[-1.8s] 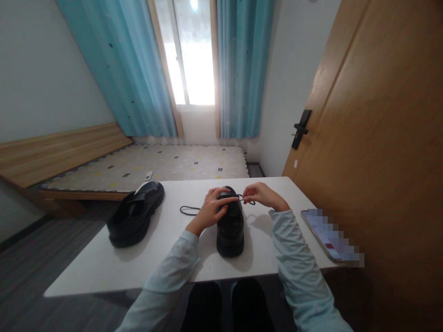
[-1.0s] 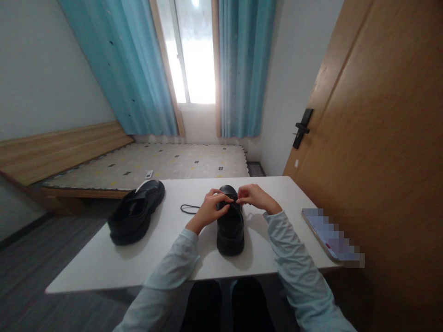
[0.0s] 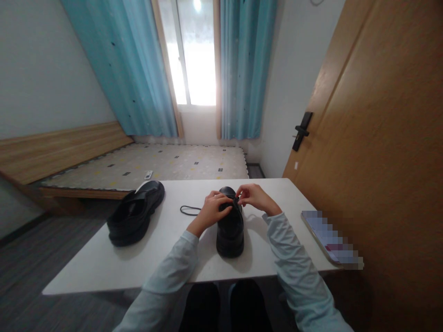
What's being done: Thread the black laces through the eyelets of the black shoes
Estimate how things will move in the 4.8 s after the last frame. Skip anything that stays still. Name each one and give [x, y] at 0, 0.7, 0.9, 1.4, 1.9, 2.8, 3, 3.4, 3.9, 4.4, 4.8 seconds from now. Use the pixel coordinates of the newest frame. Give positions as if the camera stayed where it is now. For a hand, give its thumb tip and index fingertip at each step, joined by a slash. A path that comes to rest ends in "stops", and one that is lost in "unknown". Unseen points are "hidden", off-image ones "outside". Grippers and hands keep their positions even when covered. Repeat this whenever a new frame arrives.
black shoelace: [236, 200] [235, 194] [229, 195] [224, 195] [223, 198] [225, 205] [225, 205] [225, 202] [229, 203] [234, 204] [234, 207]
left hand: [231, 208]/[234, 203] [229, 197]/[229, 198] [218, 187]/[218, 190] [201, 182]/[202, 186] [211, 189]/[211, 190] [225, 206]/[221, 204] [227, 207]/[222, 205] [223, 197]/[221, 195] [225, 202]/[223, 201] [225, 207]/[224, 207] [211, 200]/[212, 199]
right hand: [238, 204]/[237, 199] [239, 190]/[235, 192] [238, 195]/[235, 194] [243, 203]/[241, 202] [236, 202]/[234, 200] [227, 208]/[225, 206] [227, 207]/[226, 206] [231, 208]/[230, 207] [236, 204]/[238, 205] [247, 201]/[253, 202] [249, 215]/[253, 214]

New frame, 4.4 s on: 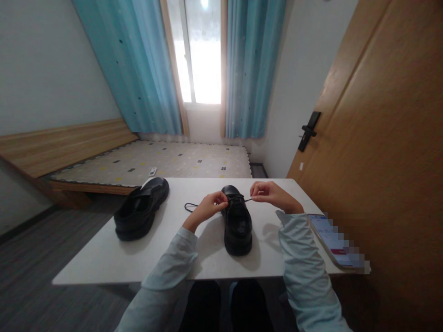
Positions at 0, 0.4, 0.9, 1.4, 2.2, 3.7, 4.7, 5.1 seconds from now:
black shoelace: [237, 202] [237, 205] [234, 203] [232, 196] [227, 185] [257, 187] [245, 201] [245, 202]
left hand: [228, 205]/[227, 205] [214, 197]/[215, 197] [217, 205]/[217, 206] [221, 190]/[221, 192] [219, 192]/[219, 189] [235, 207]/[240, 204] stops
right hand: [251, 199]/[257, 201] [253, 214]/[256, 213] [252, 223]/[254, 219] [238, 189]/[236, 187] [235, 184]/[234, 185] [297, 163]/[298, 169] [244, 198]/[242, 199] [245, 198]/[240, 199]

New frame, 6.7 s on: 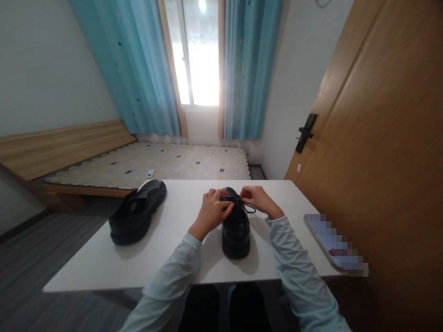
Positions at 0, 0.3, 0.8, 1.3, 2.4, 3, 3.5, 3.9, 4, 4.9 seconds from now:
black shoelace: [239, 202] [239, 202] [240, 204] [239, 204] [232, 196] [226, 192] [222, 191] [223, 190] [222, 193] [221, 197]
left hand: [233, 206]/[233, 206] [233, 202]/[232, 204] [233, 201]/[231, 203] [233, 204]/[232, 203] [215, 188]/[214, 191] [201, 178]/[200, 181] [191, 167]/[191, 171] [193, 167]/[192, 171] [195, 169]/[194, 173] [186, 170]/[185, 174]

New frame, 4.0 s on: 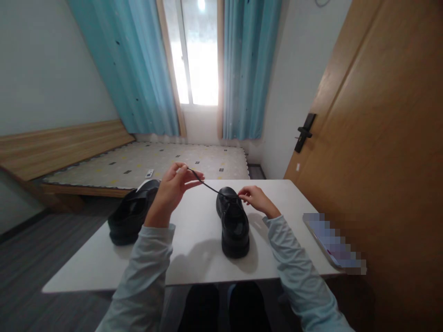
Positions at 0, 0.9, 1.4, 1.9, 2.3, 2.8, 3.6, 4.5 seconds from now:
black shoelace: [217, 191] [215, 194] [217, 198] [226, 196] [224, 198] [226, 200] [222, 201] [222, 201]
left hand: [188, 166]/[187, 170] [179, 167]/[178, 171] [199, 179]/[199, 180] [217, 197]/[219, 196] [212, 194]/[213, 195] [216, 203]/[218, 203] stops
right hand: [239, 197]/[238, 198] [243, 197]/[242, 197] [237, 196]/[235, 197] [234, 192]/[234, 195] [234, 194]/[234, 197] [234, 193]/[234, 195] [226, 197]/[229, 206] [226, 196]/[228, 204]

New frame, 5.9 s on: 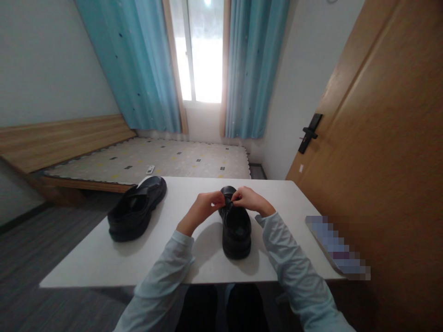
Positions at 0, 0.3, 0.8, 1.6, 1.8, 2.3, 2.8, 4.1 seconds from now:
black shoelace: [228, 202] [227, 201] [238, 193] [243, 195] [241, 197] [241, 199] [240, 203] [239, 204]
left hand: [224, 205]/[223, 205] [221, 196]/[219, 194] [224, 198]/[223, 197] [234, 208]/[235, 206] stops
right hand: [233, 204]/[231, 207] [234, 200]/[233, 202] [251, 183]/[253, 186] [254, 182]/[254, 183] [246, 194]/[244, 196] [244, 203]/[246, 200] [241, 205]/[246, 203] [240, 210]/[242, 205]

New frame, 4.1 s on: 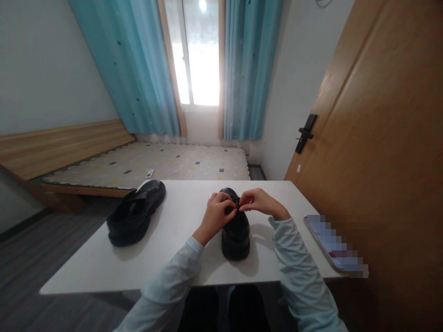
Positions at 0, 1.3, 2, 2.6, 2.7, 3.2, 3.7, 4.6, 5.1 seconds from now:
black shoelace: [237, 207] [235, 212] [232, 200] [231, 200] [232, 200] [232, 202] stops
left hand: [235, 209]/[236, 208] [230, 225]/[230, 229] [224, 198]/[222, 200] [227, 197]/[223, 201] [226, 197]/[222, 200] [221, 198]/[217, 201] [223, 200]/[222, 201] [225, 202]/[221, 205] [223, 203]/[219, 202]
right hand: [239, 212]/[241, 207] [240, 213]/[240, 202] [237, 196]/[240, 198] [234, 195]/[239, 196] [235, 195]/[239, 196] [239, 197]/[243, 198] [240, 200]/[240, 199] [241, 202]/[245, 203] [246, 205]/[249, 205]

